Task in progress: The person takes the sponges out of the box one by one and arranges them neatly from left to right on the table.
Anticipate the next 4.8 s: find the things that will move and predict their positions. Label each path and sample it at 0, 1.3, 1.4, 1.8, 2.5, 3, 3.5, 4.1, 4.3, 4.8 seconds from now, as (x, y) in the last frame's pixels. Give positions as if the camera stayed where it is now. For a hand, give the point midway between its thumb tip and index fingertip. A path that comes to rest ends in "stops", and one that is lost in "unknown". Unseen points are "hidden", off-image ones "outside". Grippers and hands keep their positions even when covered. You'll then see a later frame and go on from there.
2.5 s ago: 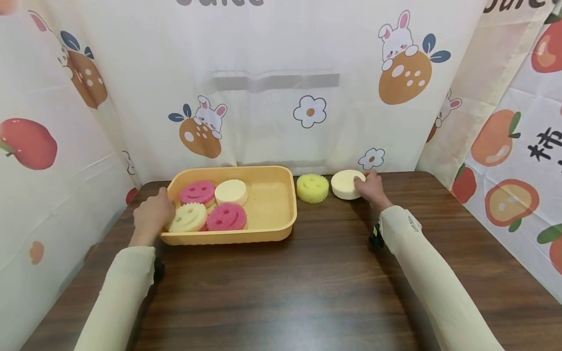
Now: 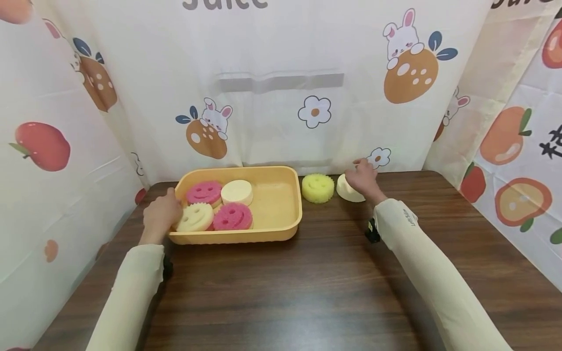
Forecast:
right hand: (353, 166) (307, 154) (303, 154) (293, 152) (279, 153) (267, 153) (261, 152) (253, 153) (250, 156) (244, 164)

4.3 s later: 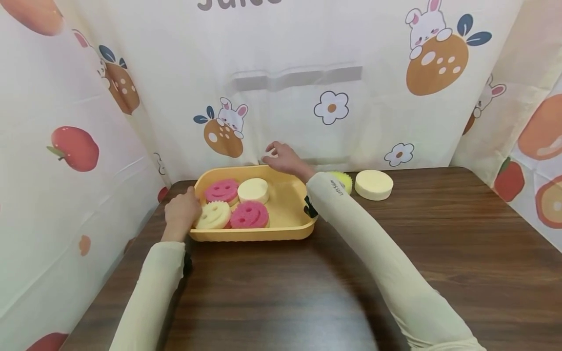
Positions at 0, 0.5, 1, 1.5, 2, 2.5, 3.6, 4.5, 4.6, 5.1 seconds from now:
right hand: (265, 154) (259, 162) (258, 168) (257, 174) (257, 177) (256, 182) (259, 188) (256, 194) stops

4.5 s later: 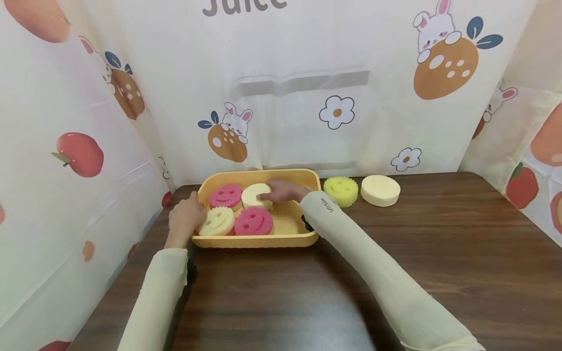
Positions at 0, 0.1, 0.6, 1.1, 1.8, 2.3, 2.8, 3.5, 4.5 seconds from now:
round cream sponge: (257, 197) (258, 196) (258, 196) (259, 195) (258, 193) (261, 190) (261, 185) (263, 180) (263, 173)
right hand: (261, 199) (261, 200) (264, 199) (263, 197) (265, 184) (266, 177) (268, 173) (270, 168) (270, 160)

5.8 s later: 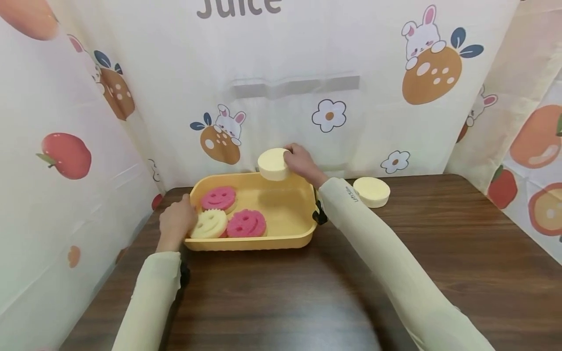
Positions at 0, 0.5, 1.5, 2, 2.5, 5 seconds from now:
round cream sponge: (275, 164) (286, 161) (327, 157) (358, 157) (381, 160) (409, 189)
right hand: (284, 151) (296, 147) (340, 142) (375, 142) (400, 145) (431, 179)

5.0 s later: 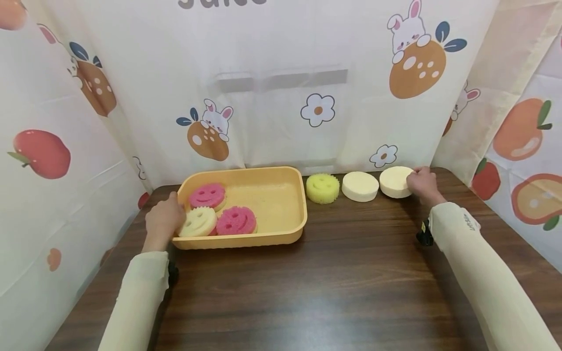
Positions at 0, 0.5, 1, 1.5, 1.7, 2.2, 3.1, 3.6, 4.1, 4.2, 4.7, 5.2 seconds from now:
right hand: (418, 172) (417, 175) (414, 176) (415, 177) (416, 176) (418, 174) (402, 161) (382, 155) (363, 152) (359, 151) (330, 150) (308, 156)

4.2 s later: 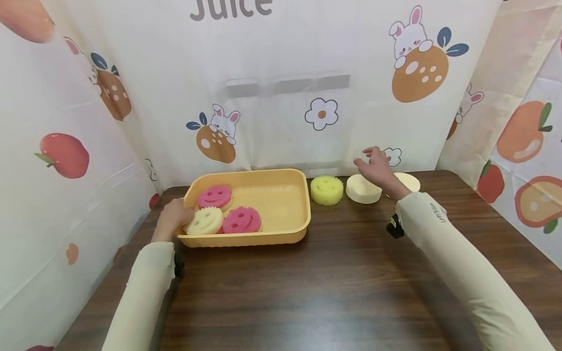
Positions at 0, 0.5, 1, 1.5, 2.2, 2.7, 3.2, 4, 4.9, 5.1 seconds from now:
right hand: (362, 153) (334, 152) (312, 158) (296, 166) (276, 177) (267, 182) (261, 187) (255, 196) (251, 204) (249, 205)

